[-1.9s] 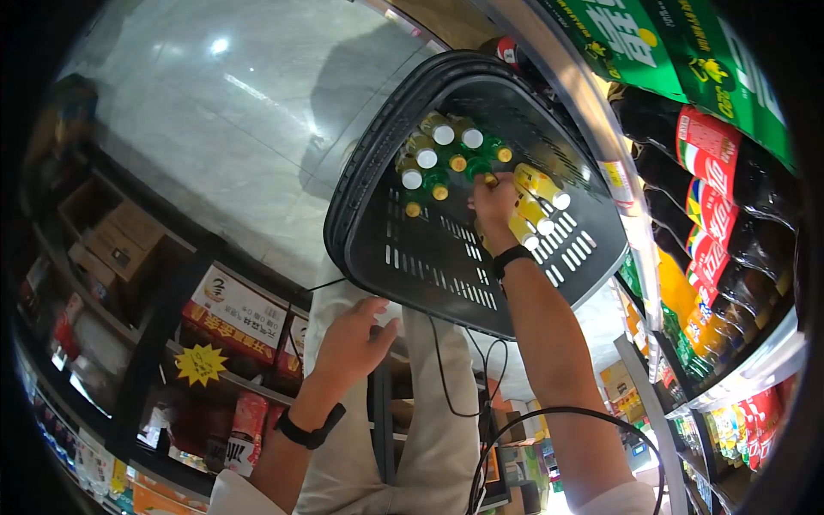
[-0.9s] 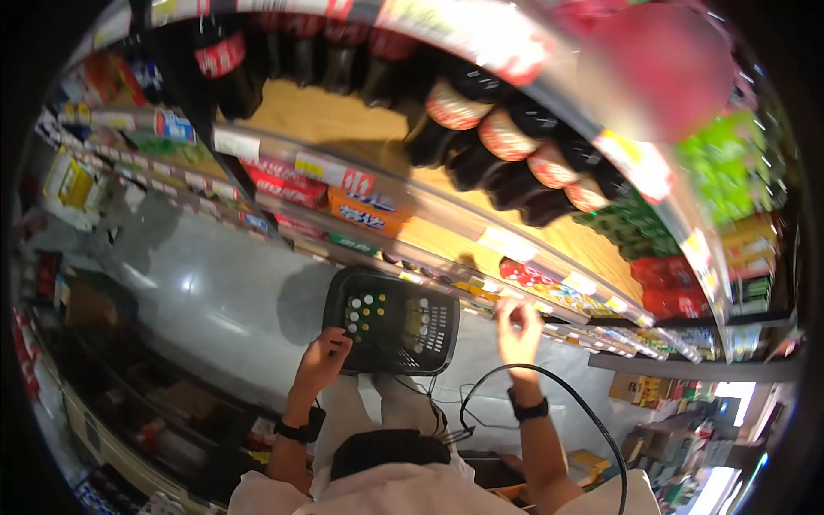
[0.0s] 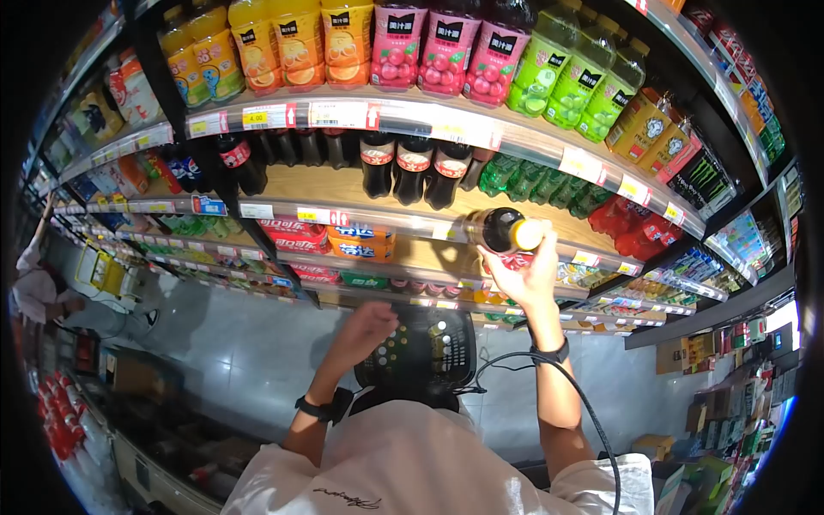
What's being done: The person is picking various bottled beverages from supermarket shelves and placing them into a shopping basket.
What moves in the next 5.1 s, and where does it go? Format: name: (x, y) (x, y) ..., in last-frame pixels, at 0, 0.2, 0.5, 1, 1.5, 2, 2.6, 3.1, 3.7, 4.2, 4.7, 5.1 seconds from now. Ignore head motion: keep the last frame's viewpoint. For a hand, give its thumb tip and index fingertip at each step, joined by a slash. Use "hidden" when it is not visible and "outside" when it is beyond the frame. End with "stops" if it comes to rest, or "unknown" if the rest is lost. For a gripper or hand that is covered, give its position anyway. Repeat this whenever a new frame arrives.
cola bottle with beige label: (496, 229) (490, 271) (486, 286) (446, 343) (406, 359) stops
cola bottle with beige label: (447, 171) (447, 171) (447, 171) (447, 171) (447, 171) (447, 171) (447, 171) (447, 171) (469, 189) (466, 231) (427, 294) (431, 299)
left hand: (392, 323)/(391, 306) (429, 314)/(440, 288) (455, 343)/(474, 314) (404, 369)/(417, 358) (379, 371)/(374, 373) (374, 393)/(373, 393) (376, 380)/(370, 379) (369, 335)/(362, 331) (368, 314)/(365, 308) (393, 256)/(407, 244) (389, 277)/(414, 283) (380, 282)/(397, 287)
right hand: (486, 247)/(526, 213) (494, 277)/(520, 240) (498, 278)/(511, 265) (463, 286)/(468, 292) (409, 354)/(416, 353) (396, 360)/(400, 361) (401, 362)/(403, 360) (419, 281)/(419, 278) (433, 193)/(461, 175) (437, 235)/(456, 216) (463, 228)/(469, 226) (468, 278)/(474, 276)

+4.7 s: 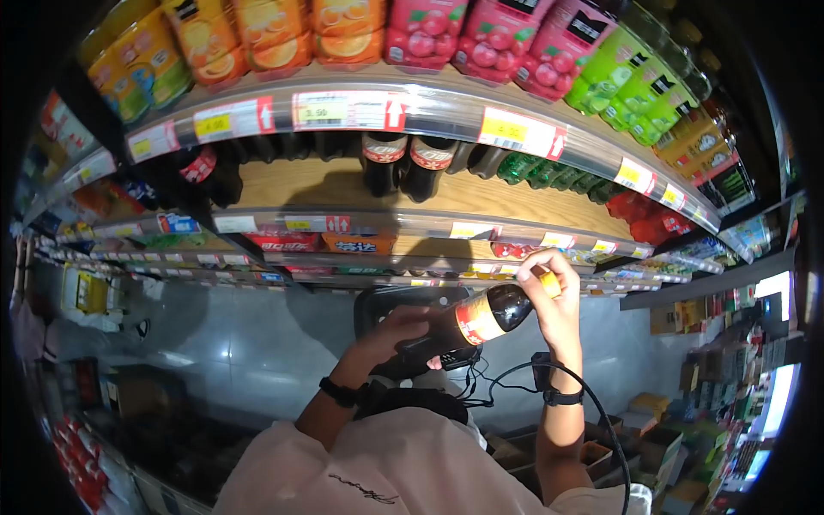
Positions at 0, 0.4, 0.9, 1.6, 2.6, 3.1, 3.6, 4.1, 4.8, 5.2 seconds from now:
cola bottle with beige label: (463, 326) (459, 318) (484, 342) (425, 359) (409, 354) stops
cola bottle with beige label: (429, 162) (429, 162) (429, 162) (429, 162) (429, 162) (429, 162) (429, 162) (446, 171) (418, 308) (410, 345)
left hand: (421, 317)/(445, 312) (401, 307)/(419, 308) (443, 328)/(450, 332) (397, 380)/(400, 379) (363, 389)/(367, 386) (362, 380)/(374, 374) (282, 331)/(298, 335) (271, 305)/(282, 306) (356, 327)/(374, 305) (357, 386)/(398, 379)
right hand: (519, 266)/(523, 260) (510, 306)/(516, 303) (522, 332)/(519, 331) (422, 360)/(431, 360) (404, 361)/(410, 358) (467, 345)/(464, 343) (426, 191)/(464, 154) (411, 190)/(458, 157) (378, 333)/(406, 287) (430, 325)/(431, 314)

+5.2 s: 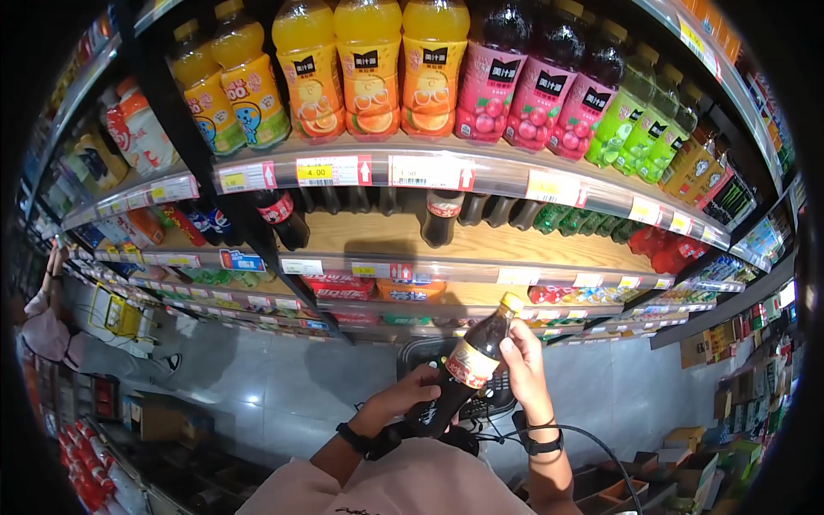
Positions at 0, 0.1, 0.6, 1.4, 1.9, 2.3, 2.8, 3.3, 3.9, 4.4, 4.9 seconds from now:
cola bottle with beige label: (470, 367) (470, 376) (468, 388) (472, 368) (473, 372) (493, 378) (556, 389) (532, 413) (463, 375) (454, 366) (451, 363)
left hand: (436, 390)/(463, 392) (435, 393)/(461, 398) (438, 407)/(443, 404) (460, 371)/(460, 370) (462, 368)/(467, 373) (483, 376)/(485, 383) (566, 396)/(558, 392) (526, 424)/(514, 411) (445, 421)/(441, 419) (427, 421)/(424, 420) (436, 415)/(433, 414)
right hand: (495, 338)/(494, 332) (507, 330)/(508, 329) (509, 332)/(501, 341) (522, 321)/(510, 322) (531, 317)/(512, 320) (551, 325)/(532, 328) (602, 346)/(601, 344) (543, 386)/(540, 387) (461, 379)/(463, 373) (445, 368)/(446, 361) (457, 387)/(459, 373)

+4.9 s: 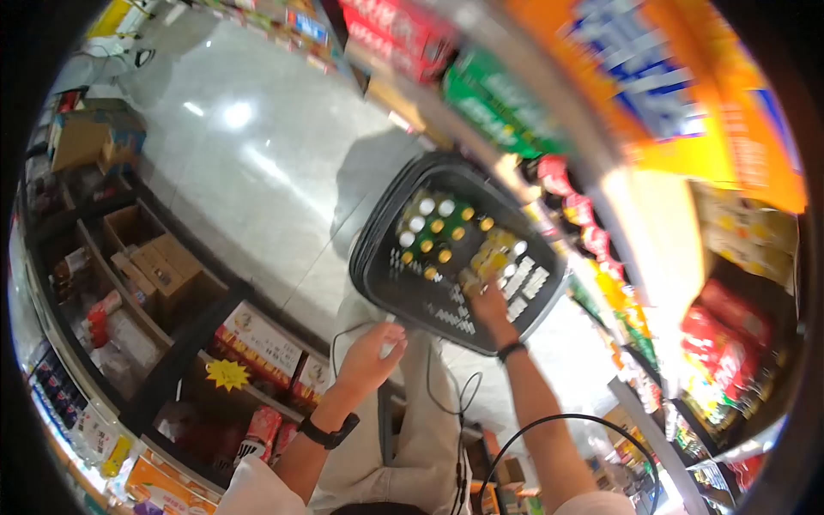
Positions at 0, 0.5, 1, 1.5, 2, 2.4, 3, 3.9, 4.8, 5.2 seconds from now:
cola bottle with beige label: hidden hidden hidden hidden hidden hidden outside (462, 247) (515, 308) (515, 308)
right hand: (471, 284)/(491, 264) (521, 488)/(540, 474) (450, 504)/(446, 502) (457, 503)/(451, 500) (458, 506)/(452, 503) (510, 505)/(502, 504) outside (464, 253)/(476, 241) (541, 451)/(536, 451) (476, 491)/(474, 481)

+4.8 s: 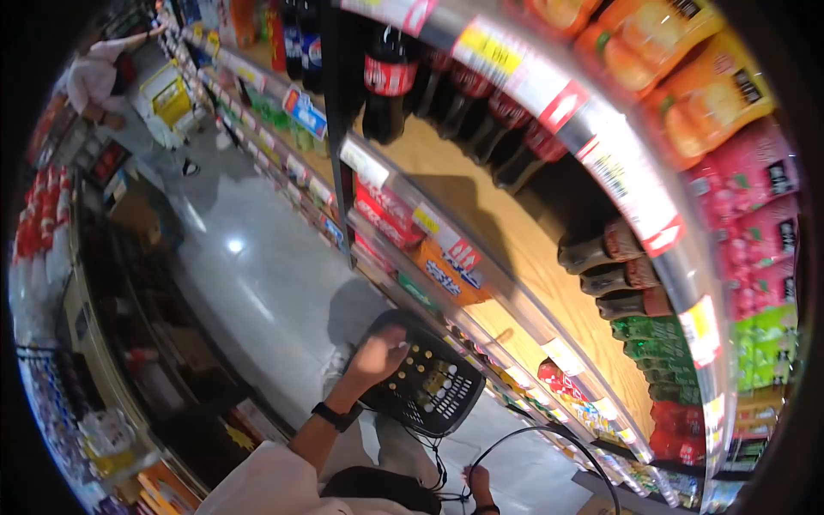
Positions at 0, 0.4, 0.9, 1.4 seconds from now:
cola bottle with red label: (388, 84) (389, 78) (418, 90) (511, 202)
left hand: (405, 343)/(401, 330) (413, 108)/(364, 58) (451, 107)/(418, 64) (490, 175)/(528, 143)
right hand: (462, 463)/(460, 465) (421, 486)/(421, 483) (387, 484)/(386, 482) (424, 478)/(417, 477)

